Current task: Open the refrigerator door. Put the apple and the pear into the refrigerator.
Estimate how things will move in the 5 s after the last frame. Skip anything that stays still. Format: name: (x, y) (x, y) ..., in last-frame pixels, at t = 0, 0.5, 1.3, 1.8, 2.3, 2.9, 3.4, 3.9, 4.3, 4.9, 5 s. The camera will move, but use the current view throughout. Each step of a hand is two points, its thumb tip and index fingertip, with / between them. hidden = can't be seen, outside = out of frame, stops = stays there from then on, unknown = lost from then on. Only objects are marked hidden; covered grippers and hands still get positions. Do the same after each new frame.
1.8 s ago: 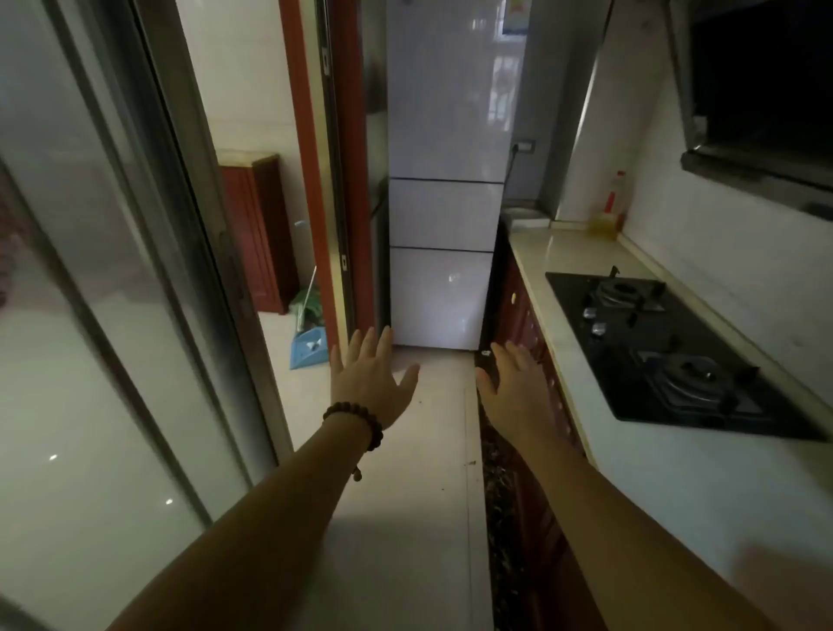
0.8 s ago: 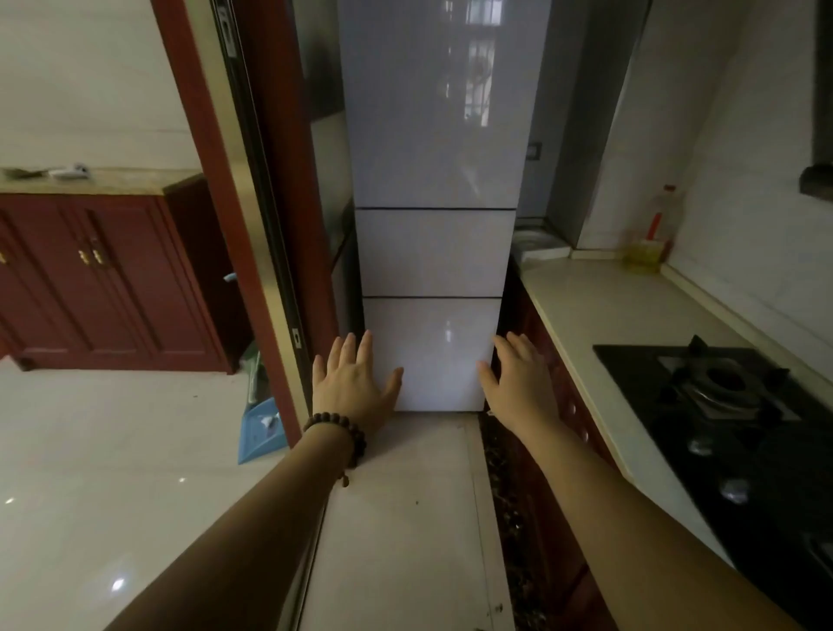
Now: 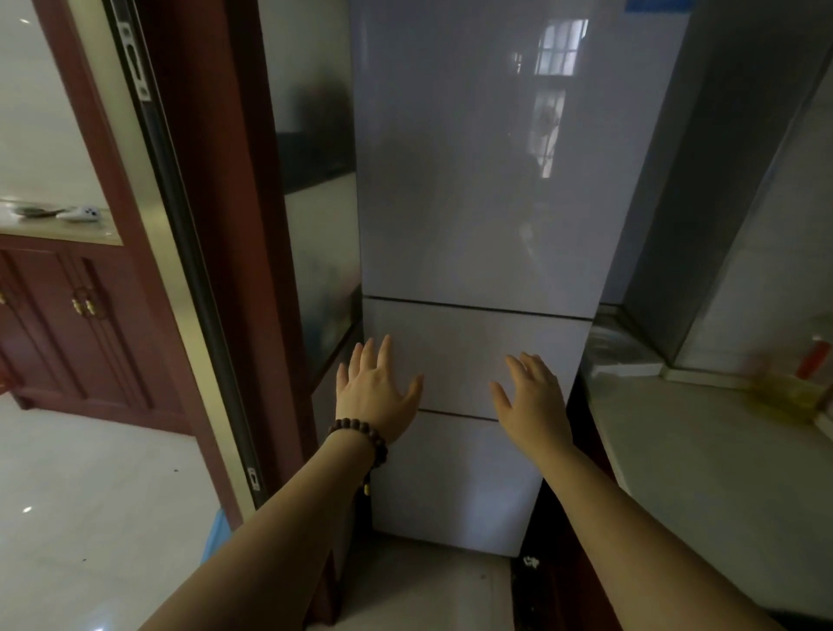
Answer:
white upper refrigerator door: (501, 154) (501, 154) (490, 160) (480, 163) (467, 156) (528, 146) (665, 164) (753, 168) (765, 158) (751, 162) (746, 162)
left hand: (421, 368)/(386, 328) (397, 293)/(377, 266) (402, 240)/(359, 219) (397, 246)/(353, 224) (387, 288)/(347, 249) (475, 377)/(448, 313) (633, 463)/(644, 375) (656, 428)/(656, 347) (730, 450)/(761, 374) (767, 459)/(797, 374) (798, 482)/(825, 391)
right hand: (493, 384)/(509, 357) (446, 315)/(460, 297) (462, 289)/(467, 268) (465, 314)/(476, 292) (483, 346)/(496, 317) (554, 427)/(567, 381) (692, 484)/(722, 436) (819, 555)/outside outside outside outside

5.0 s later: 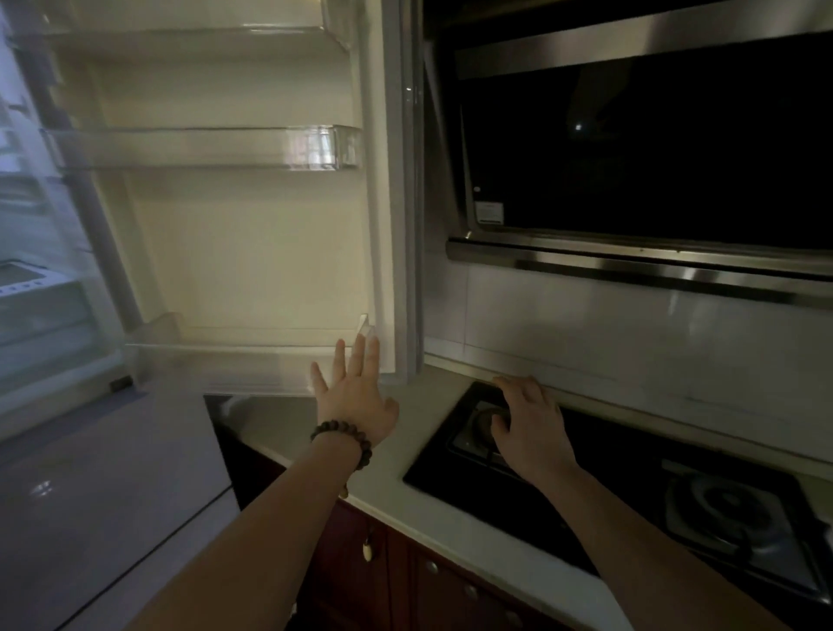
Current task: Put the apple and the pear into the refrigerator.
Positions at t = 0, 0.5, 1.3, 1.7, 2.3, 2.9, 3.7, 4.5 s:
white upper refrigerator door: (241, 202) (365, 247) stops
left hand: (391, 391)/(369, 333) (590, 475)/(568, 411) outside outside outside outside outside outside
right hand: (497, 410)/(499, 373) (651, 525)/(662, 476) outside unknown

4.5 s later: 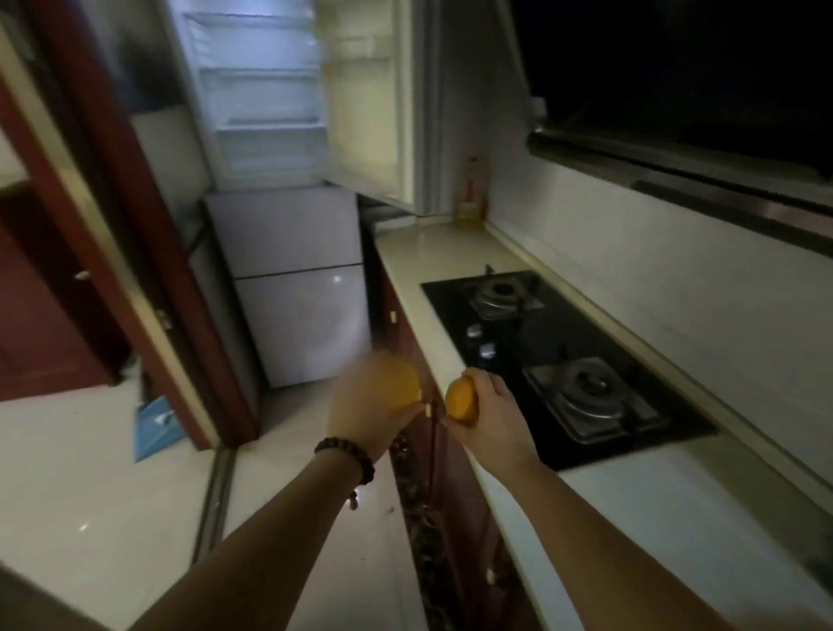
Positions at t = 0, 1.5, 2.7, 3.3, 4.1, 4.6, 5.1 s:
yellow apple: (397, 385) (265, 167) (247, 106) stops
brownish pear: (462, 399) (307, 165) (281, 103) (286, 97) (271, 104) (270, 110) (278, 118)
left hand: (422, 401)/(390, 347) (279, 173)/(256, 153) (258, 114)/(234, 93) (255, 112)/(237, 104) (246, 107)/(237, 101) (240, 136)/(254, 159) (240, 139)/(252, 158)
right hand: (441, 416)/(462, 368) (300, 176)/(304, 155) (277, 113)/(281, 94) (282, 106)/(285, 90) (265, 112)/(269, 94) (265, 119)/(269, 101) (271, 127)/(276, 110)

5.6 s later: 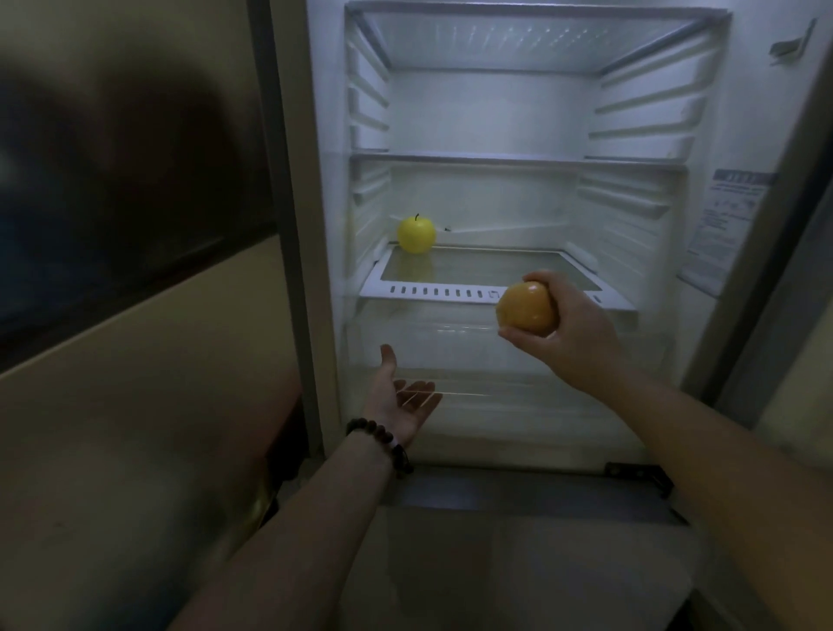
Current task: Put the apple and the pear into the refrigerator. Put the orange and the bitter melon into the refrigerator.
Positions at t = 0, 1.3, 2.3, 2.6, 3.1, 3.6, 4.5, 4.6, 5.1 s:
brownish pear: (527, 310) (436, 375) (404, 345) stops
left hand: (392, 344)/(412, 374) (399, 395)/(387, 348) (399, 392)/(387, 345) (397, 401)/(386, 343) (584, 472)/(566, 385) unknown
right hand: (500, 332)/(522, 280) (442, 373)/(434, 353) (406, 356)/(412, 335) (432, 355)/(442, 327) (677, 520)/(676, 450) unknown

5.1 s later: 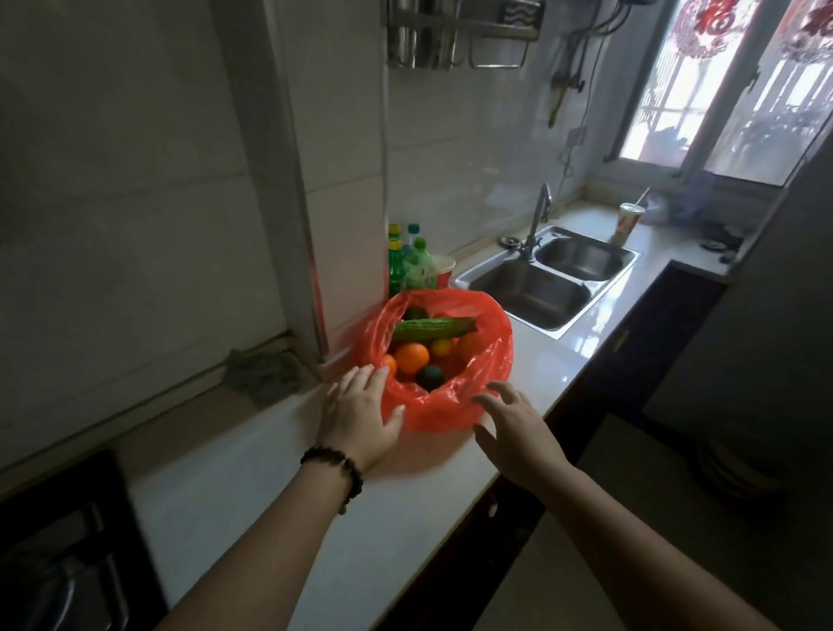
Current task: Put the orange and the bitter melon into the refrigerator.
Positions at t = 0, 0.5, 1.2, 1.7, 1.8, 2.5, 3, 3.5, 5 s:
orange: (411, 358) (411, 358) (411, 358) (414, 355) (410, 360) (388, 330) (275, 429) hidden hidden
green bitter melon: (433, 328) (433, 328) (428, 325) (446, 301) (447, 300) (431, 282) (364, 312) hidden hidden
left hand: (403, 401)/(385, 359) (399, 347)/(376, 324) (367, 326)/(359, 328) (429, 339)/(413, 321) (432, 348)/(408, 331) (417, 325)/(384, 301) (349, 399)/(265, 390) unknown
right hand: (472, 425)/(468, 392) (447, 328)/(438, 312) (432, 329)/(414, 309) (448, 307)/(433, 283) (448, 306)/(433, 282) (433, 289)/(417, 264) (361, 321)/(326, 277) unknown

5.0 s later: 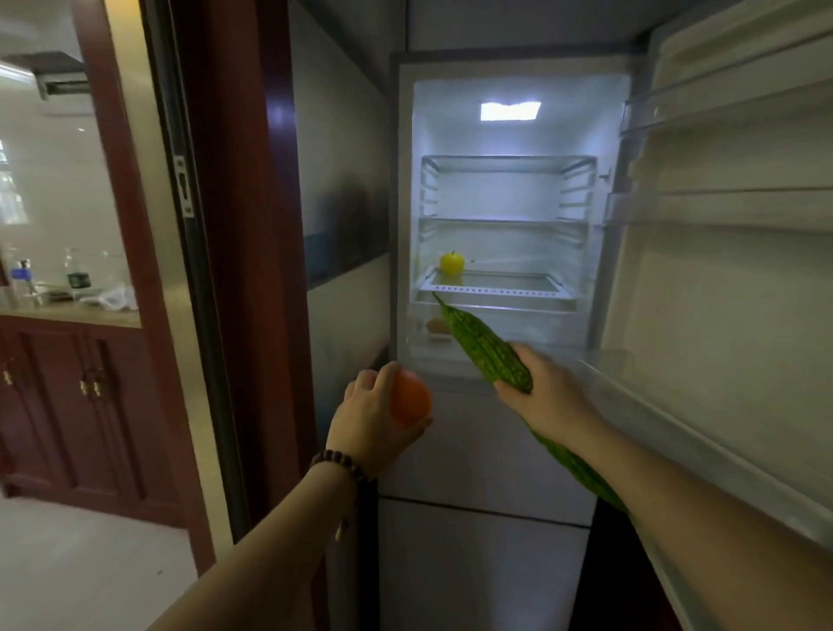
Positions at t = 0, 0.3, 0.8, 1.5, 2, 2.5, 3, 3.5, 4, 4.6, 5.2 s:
orange: (405, 398) (410, 355) (411, 274) (433, 261) (443, 266) (461, 264) (481, 261) stops
green bitter melon: (523, 390) (519, 334) (493, 273) (484, 320) (494, 331) stops
left hand: (433, 416)/(399, 360) (430, 369)/(404, 321) (428, 288)/(408, 254) (449, 273)/(434, 242) (453, 277)/(444, 247) (469, 275)/(464, 247) (486, 269)/(480, 246) (485, 268)/(477, 250) (487, 262)/(483, 239) (488, 263)/(480, 254) (494, 299)/(486, 279)
right hand: (494, 380)/(495, 349) (501, 333)/(499, 302) (489, 281)/(480, 259) (480, 323)/(469, 315) (485, 326)/(475, 317) (506, 292)/(510, 272) (514, 298)/(515, 284) (515, 299)/(516, 284) (516, 299)/(516, 284) (516, 287)/(520, 284) (517, 298)/(525, 294)

